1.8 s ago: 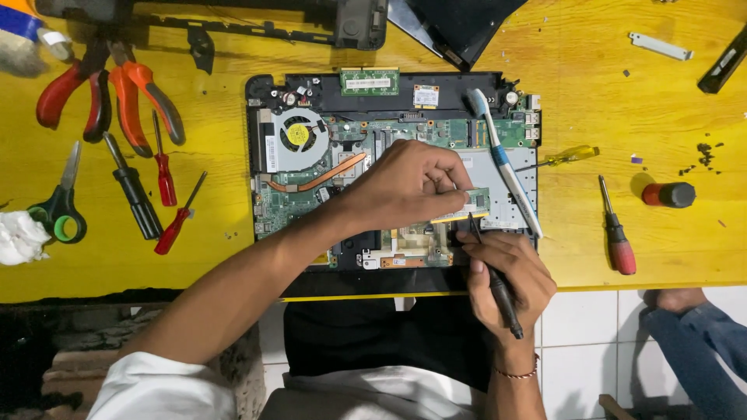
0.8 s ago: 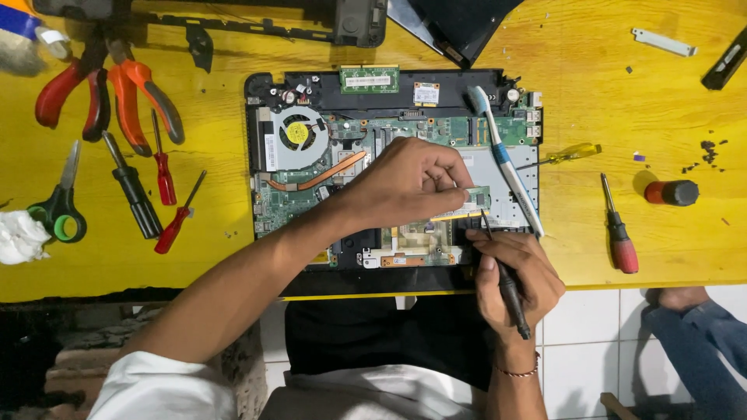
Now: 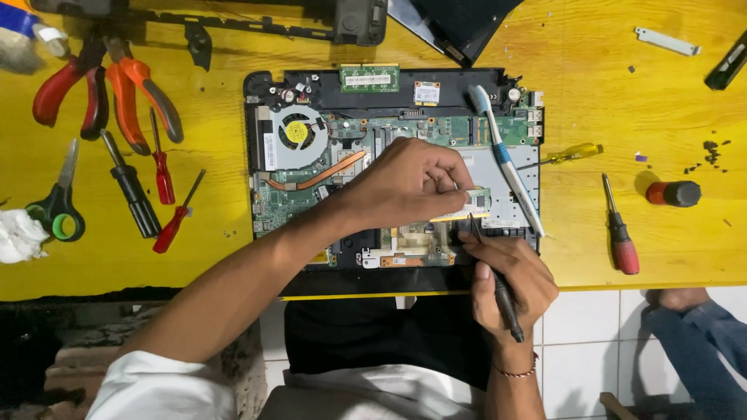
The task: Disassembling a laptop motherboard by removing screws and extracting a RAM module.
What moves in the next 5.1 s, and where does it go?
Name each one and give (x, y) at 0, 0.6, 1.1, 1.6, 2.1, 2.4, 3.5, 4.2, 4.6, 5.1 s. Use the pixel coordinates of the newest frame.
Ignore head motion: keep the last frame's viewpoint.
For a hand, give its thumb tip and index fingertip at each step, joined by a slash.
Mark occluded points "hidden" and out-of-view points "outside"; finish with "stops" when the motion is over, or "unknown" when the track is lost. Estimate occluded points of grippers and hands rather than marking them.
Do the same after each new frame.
green RAM module: (467, 205) (466, 206) (463, 206) (462, 207) (462, 209) (457, 211) (457, 205) (454, 209) (464, 210) (462, 220)
black precision screwdriver: (500, 287) (508, 287) (537, 278) (576, 227) (545, 243) stops
blue and white toothbrush: (505, 159) (505, 159) (505, 159) (505, 159) (500, 164) (521, 166) (484, 259) (513, 253) (554, 260) (529, 271)
left hand: (460, 197)/(472, 198) (460, 198)/(471, 200) (458, 198)/(471, 196) (461, 202)/(467, 198) (460, 205)/(462, 202) (458, 204)/(460, 201) (456, 201)/(454, 197) (460, 203)/(454, 198) (461, 201)/(473, 196) (476, 198)/(482, 219)
right hand: (477, 261)/(461, 247) (490, 259)/(475, 246) (534, 231)/(542, 231) (550, 225)/(567, 264) (520, 214)/(551, 209) (544, 202)/(553, 201) (505, 306)/(502, 268) (528, 294)/(530, 258) (546, 293)/(561, 266) (527, 308)/(545, 277)

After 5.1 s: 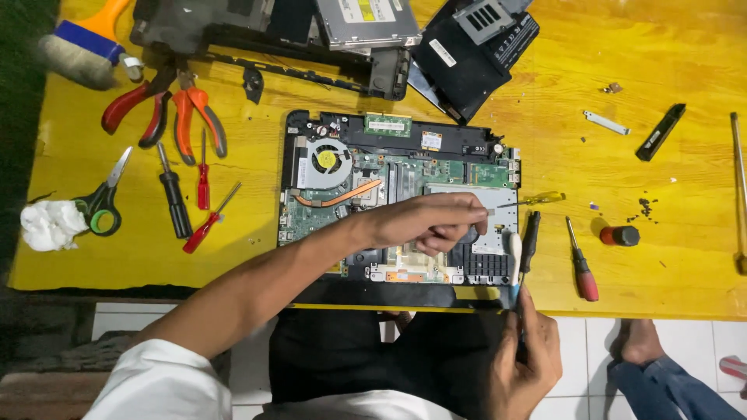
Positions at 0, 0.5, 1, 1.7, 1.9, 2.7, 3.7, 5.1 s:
green RAM module: (465, 234) (460, 233) (463, 228) (425, 140) (425, 140) (449, 182) (444, 171) (432, 203)
blue and white toothbrush: (515, 283) (506, 272) (468, 273) (549, 262) (553, 262) (553, 272) stops
left hand: (477, 215)/(479, 235) (468, 194)/(482, 212) (468, 187)/(488, 255) (426, 128)/(447, 154) (426, 125)/(443, 154) (452, 168)/(451, 154) (417, 125)/(420, 118) (409, 236)/(414, 224)
right hand: (512, 318)/(527, 290) (511, 317)/(520, 282) (482, 316)/(483, 283) (551, 294)/(564, 283) (553, 294)/(565, 282) (437, 215)/(458, 166) (433, 190)/(455, 145) (449, 179)/(436, 179)

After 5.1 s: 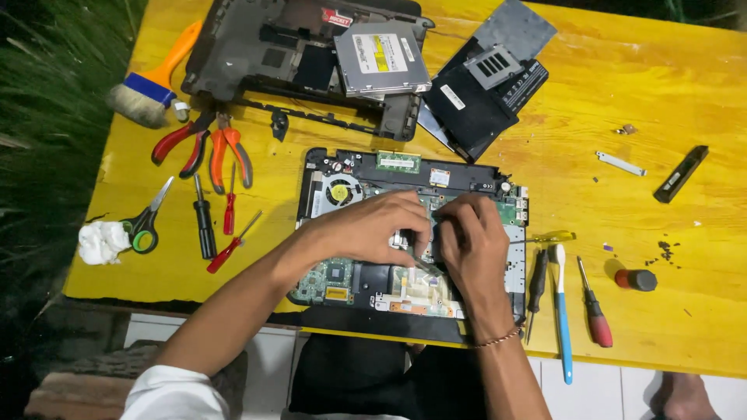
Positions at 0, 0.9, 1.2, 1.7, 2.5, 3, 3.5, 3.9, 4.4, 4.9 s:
green RAM module: (437, 237) (413, 202) (413, 213) (428, 207) (419, 221) stops
left hand: (411, 268)/(416, 257) (411, 186)/(427, 155) (414, 195)/(427, 150) (414, 184)/(415, 178) (401, 193)/(401, 194) stops
right hand: (454, 215)/(440, 215) (415, 242)/(437, 181) (410, 242)/(429, 183) (419, 232)/(445, 183) (416, 252)/(429, 200) (418, 253)/(428, 204) (418, 252)/(429, 206) (420, 253)/(428, 206) (422, 252)/(425, 202) (420, 247)/(421, 200)

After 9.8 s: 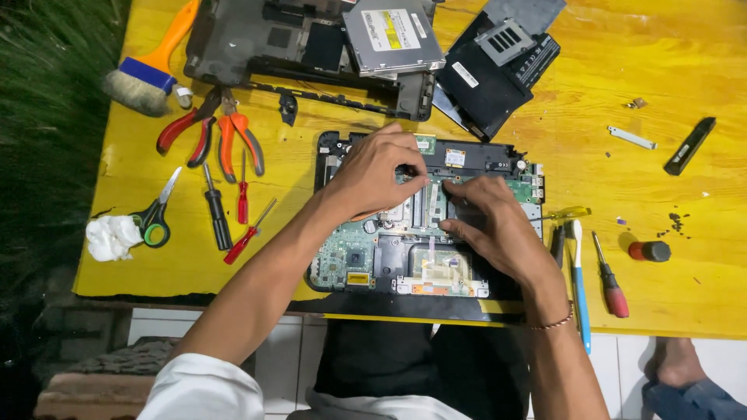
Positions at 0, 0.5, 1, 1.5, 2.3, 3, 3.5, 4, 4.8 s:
green RAM module: (425, 144) (425, 144) (425, 144) (425, 144) (423, 147) (411, 151) (421, 151) (452, 186) (454, 197)
left hand: (421, 176)/(416, 182) (421, 177)/(415, 181) (419, 175)/(424, 172) (418, 176)/(420, 176) (416, 155)/(425, 154) (403, 155)/(406, 149) (426, 156)/(421, 145) (450, 197)/(458, 171) (443, 210)/(465, 187)
right hand: (447, 227)/(444, 187) (448, 229)/(438, 177) (449, 229)/(437, 200) (441, 259)/(446, 220) (435, 260)/(439, 222) (441, 258)/(452, 226) (457, 260)/(470, 233) (485, 266)/(485, 254) (548, 265)/(570, 260)

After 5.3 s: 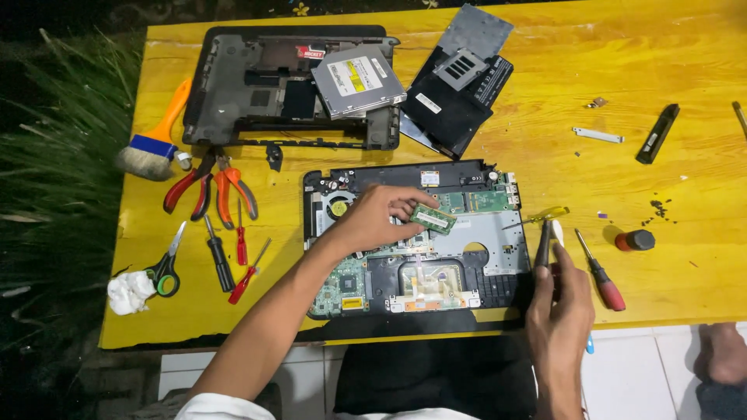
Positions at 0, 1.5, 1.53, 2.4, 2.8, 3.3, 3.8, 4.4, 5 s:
black precision screwdriver: (543, 252) (483, 254) (483, 254) (483, 256) (479, 257) stops
right hand: (546, 271)/(557, 245) (469, 250)/(485, 256) (470, 250)/(485, 256) (471, 251)/(489, 256) (463, 254)/(481, 253) (456, 257)/(475, 253) (458, 255)/(477, 256) stops

